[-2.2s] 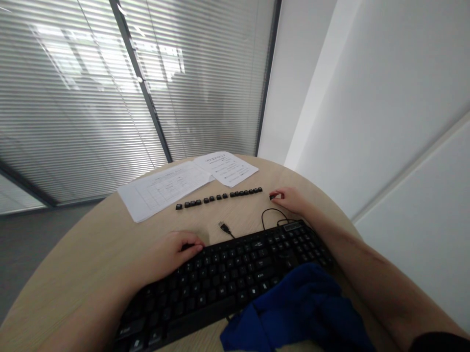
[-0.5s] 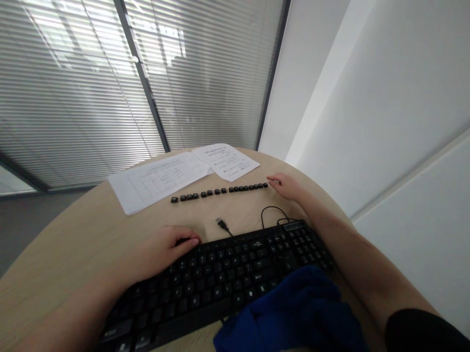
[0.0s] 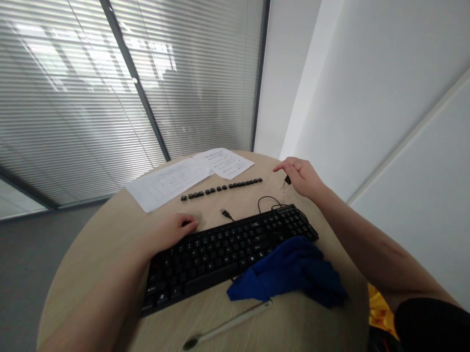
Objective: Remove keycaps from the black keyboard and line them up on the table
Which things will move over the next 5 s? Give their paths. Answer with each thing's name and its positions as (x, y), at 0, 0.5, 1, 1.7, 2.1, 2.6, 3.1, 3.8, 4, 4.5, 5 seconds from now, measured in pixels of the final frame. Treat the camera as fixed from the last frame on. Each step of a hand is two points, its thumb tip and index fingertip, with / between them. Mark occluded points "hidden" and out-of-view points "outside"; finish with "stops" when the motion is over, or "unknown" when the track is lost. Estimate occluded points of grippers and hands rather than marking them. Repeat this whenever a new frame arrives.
keycap puller with black handle: (287, 181) (295, 195) (281, 200) (294, 191) (285, 202) (169, 245) (161, 249) (156, 243) (150, 253) (154, 246) (162, 241)
left hand: (200, 223)/(191, 235) (188, 232)/(173, 238) (167, 248)/(165, 250) (164, 239)/(153, 249) (166, 249)/(159, 255) (158, 260)/(168, 253) (159, 260)/(164, 257) (159, 260)/(160, 258) (157, 262)/(157, 260) (160, 259)/(161, 258) (160, 261)/(164, 257)
right hand: (284, 163)/(274, 171) (295, 183)/(291, 195) (277, 205)/(276, 201) (296, 180)/(292, 189) (284, 198)/(283, 198) (154, 255)/(165, 256) (150, 251)/(160, 254) (142, 250)/(154, 258) (135, 268)/(147, 269) (143, 257)/(149, 259) (150, 245)/(160, 250)

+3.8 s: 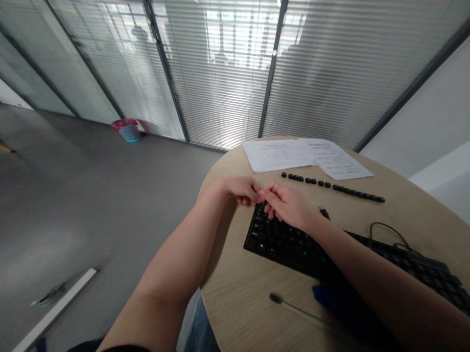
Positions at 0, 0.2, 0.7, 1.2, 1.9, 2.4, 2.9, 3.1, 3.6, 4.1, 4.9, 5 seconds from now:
keycap puller with black handle: (269, 193) (266, 197) (272, 194) (273, 193) (262, 204) (270, 199) (284, 188) (282, 186) (287, 183) (284, 186) stops
black keycap: hidden hidden hidden hidden hidden hidden (271, 193) (272, 191) (273, 183) (270, 181) (271, 179) (271, 178)
left hand: (258, 206)/(257, 204) (256, 206)/(255, 205) (260, 205)/(258, 205) (260, 207)/(260, 206) (256, 206)/(257, 205) (259, 207)/(260, 206) (262, 201)/(263, 202) (268, 188)/(271, 187) (274, 189)/(271, 188) (271, 189)/(266, 189) (270, 187)/(265, 184) (270, 186)/(266, 182)
right hand: (260, 191)/(262, 202) (255, 201)/(258, 207) (264, 197)/(264, 201) (265, 191)/(267, 199) (255, 208)/(256, 210) (262, 203)/(262, 205) (286, 182)/(283, 187) (285, 184)/(280, 186) (285, 184)/(278, 185) (284, 189)/(274, 191) (281, 194)/(271, 192) (284, 191)/(272, 191)

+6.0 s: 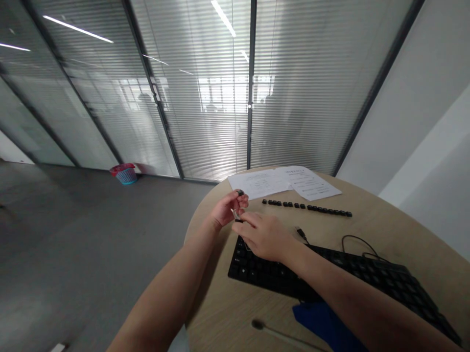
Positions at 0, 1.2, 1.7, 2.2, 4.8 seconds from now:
keycap puller with black handle: (239, 220) hidden hidden (386, 244) (426, 249)
black keycap: (239, 193) (250, 200) (254, 201) (258, 203) (254, 200)
left hand: (241, 194)/(241, 197) (256, 202)/(255, 205) (259, 201)/(259, 204) (257, 207)/(261, 204) (254, 202)/(253, 199)

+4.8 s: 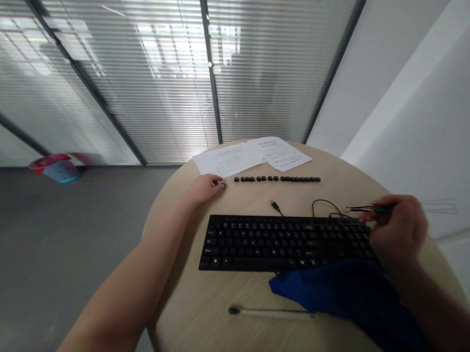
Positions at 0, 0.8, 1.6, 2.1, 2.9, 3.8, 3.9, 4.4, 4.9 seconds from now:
keycap puller with black handle: (383, 208) (409, 193) (288, 226) (228, 209) (224, 210) (222, 212) (224, 210) (229, 210) (224, 212)
left hand: (223, 185)/(223, 182) (225, 165)/(220, 177) (214, 182)/(216, 186) (217, 220)/(220, 219) (218, 223)/(217, 222) stops
right hand: (400, 201)/(382, 205) (432, 182)/(405, 189) (280, 231)/(277, 230) (221, 211)/(223, 217) (217, 210)/(221, 217) (216, 216)/(218, 220) (217, 214)/(219, 218) (223, 208)/(226, 214) (218, 217)/(220, 222)

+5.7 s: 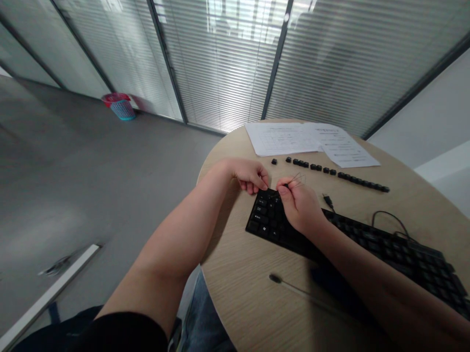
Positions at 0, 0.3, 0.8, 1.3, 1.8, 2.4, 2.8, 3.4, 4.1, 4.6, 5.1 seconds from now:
keycap puller with black handle: (285, 187) (296, 181) (299, 177) (310, 173) (395, 147) outside (468, 145) (426, 151) (405, 155) (322, 184) (293, 187)
black keycap: hidden (280, 183) (286, 175) (296, 165) (274, 145) (281, 151) (279, 148) (280, 161) (278, 162) (286, 161) (282, 162)
left hand: (266, 193)/(264, 191) (267, 190)/(267, 190) (282, 180)/(283, 178) (287, 170)/(278, 166) (273, 151)/(268, 146) (278, 157)/(278, 156) (278, 151)/(281, 149) (277, 164)/(280, 161) (275, 164)/(278, 161) (280, 164)/(280, 166) (267, 195)/(272, 193)
right hand: (284, 184)/(280, 188) (300, 174)/(295, 178) (302, 176)/(295, 174) (315, 179)/(300, 179) (406, 148)/(379, 147) outside/(456, 139) outside/(452, 138) (448, 141)/(411, 146) (424, 146)/(394, 150) (319, 178)/(315, 181) (284, 189)/(281, 192)

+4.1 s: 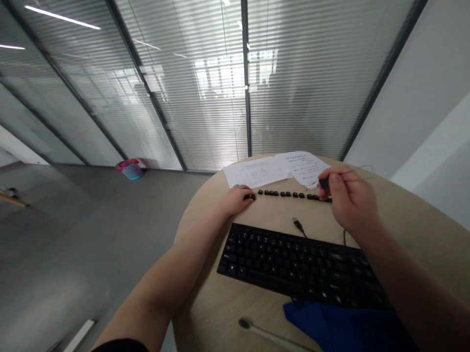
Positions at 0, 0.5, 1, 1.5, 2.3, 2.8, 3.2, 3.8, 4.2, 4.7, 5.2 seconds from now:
keycap puller with black handle: (325, 183) (276, 217) (255, 223) (251, 219) (251, 226) (252, 224) (270, 196) (275, 198) (273, 201) (274, 200) (285, 188)
black keycap: hidden hidden hidden hidden hidden hidden (254, 212) (257, 206) (259, 203) stops
left hand: (252, 200)/(256, 196) (250, 201)/(252, 202) (240, 233)/(246, 230) (243, 233)/(245, 230) (244, 232)/(244, 230) (244, 232)/(244, 230) (245, 233)/(247, 230) (257, 211)/(264, 207) (260, 210)/(262, 208) (261, 211)/(260, 208) (263, 206)/(261, 208)
right hand: (330, 175)/(319, 179) (270, 212)/(272, 213) (247, 226)/(247, 229) (243, 221)/(245, 228) (242, 234)/(244, 236) (244, 230)/(245, 232) (261, 196)/(265, 200) (268, 203)/(264, 202) (267, 204)/(263, 208) (267, 204)/(262, 209) (275, 190)/(273, 193)

